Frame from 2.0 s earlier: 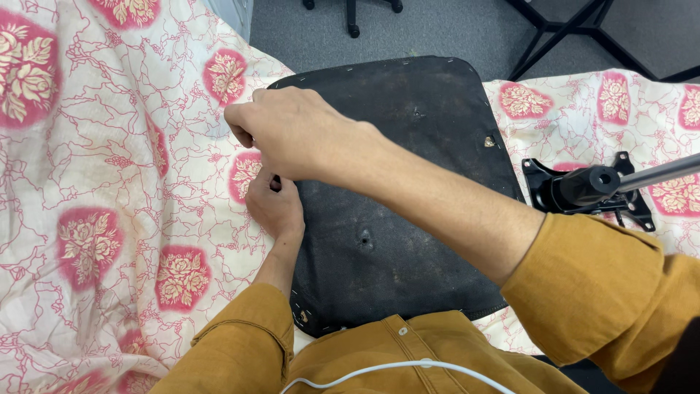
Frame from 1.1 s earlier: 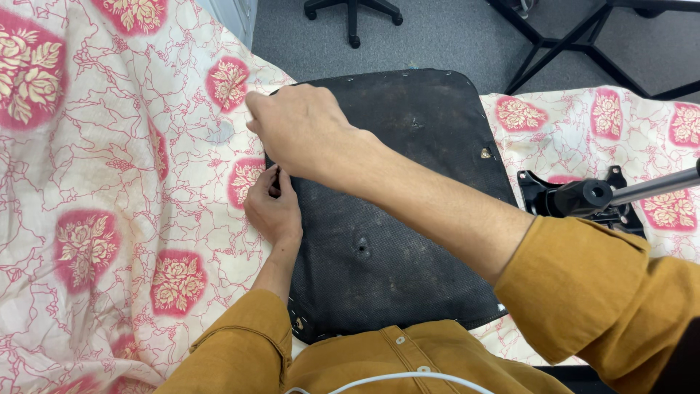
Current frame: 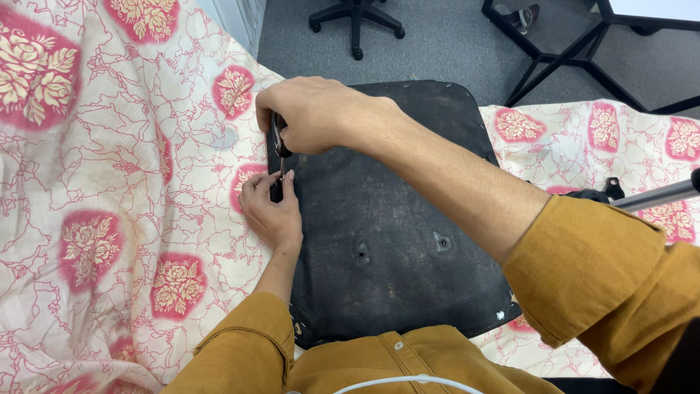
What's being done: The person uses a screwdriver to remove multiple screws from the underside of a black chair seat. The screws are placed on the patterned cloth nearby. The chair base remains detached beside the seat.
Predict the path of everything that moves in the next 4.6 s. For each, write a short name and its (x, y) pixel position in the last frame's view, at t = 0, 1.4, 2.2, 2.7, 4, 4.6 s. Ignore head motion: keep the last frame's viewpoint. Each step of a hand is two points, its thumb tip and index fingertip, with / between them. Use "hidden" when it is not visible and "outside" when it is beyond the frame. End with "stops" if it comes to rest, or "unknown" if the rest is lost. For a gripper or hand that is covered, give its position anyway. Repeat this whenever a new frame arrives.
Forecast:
screwdriver with dark handle: (281, 142) (282, 170) (280, 161) stops
right hand: (294, 136)/(276, 126) (237, 132)/(279, 137) (254, 122)/(289, 129) (278, 129)/(258, 122) (255, 112)/(286, 131) (265, 126)/(280, 130)

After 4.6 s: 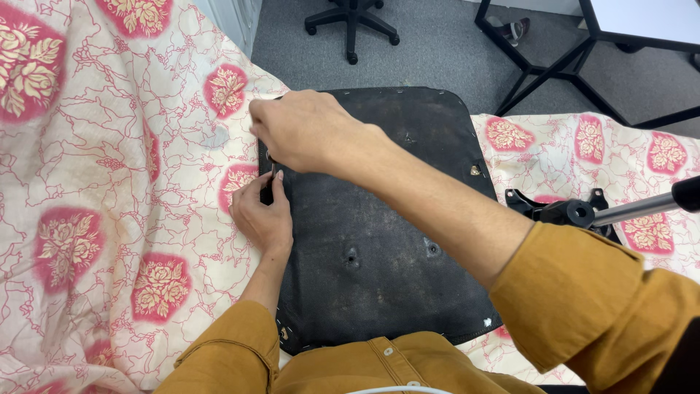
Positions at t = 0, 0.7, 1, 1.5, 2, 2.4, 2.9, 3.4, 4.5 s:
right hand: (257, 126)/(272, 130) (245, 132)/(258, 134) (255, 142)/(265, 123) (261, 144)/(260, 133) (280, 140)/(264, 141) (250, 137)/(266, 130) (279, 147)/(267, 142) (242, 137)/(258, 120) (250, 142)/(276, 134)

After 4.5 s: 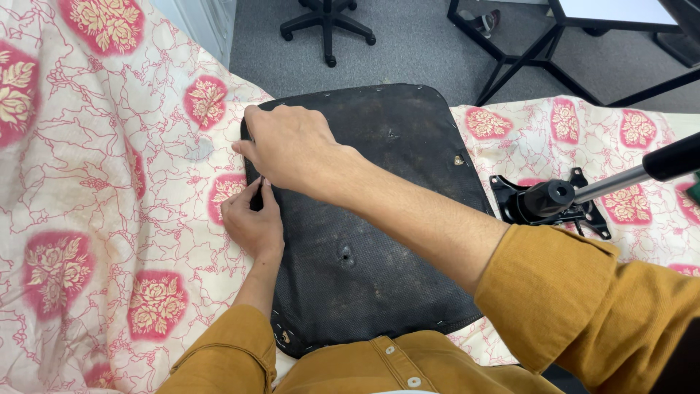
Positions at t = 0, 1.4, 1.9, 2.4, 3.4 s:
screwdriver with dark handle: (261, 177) (256, 179) (256, 166) (255, 153) (256, 152)
right hand: (240, 150)/(265, 140) (240, 143)/(232, 143) (221, 137)/(230, 144) (259, 160)/(238, 142) (264, 160)/(246, 137)

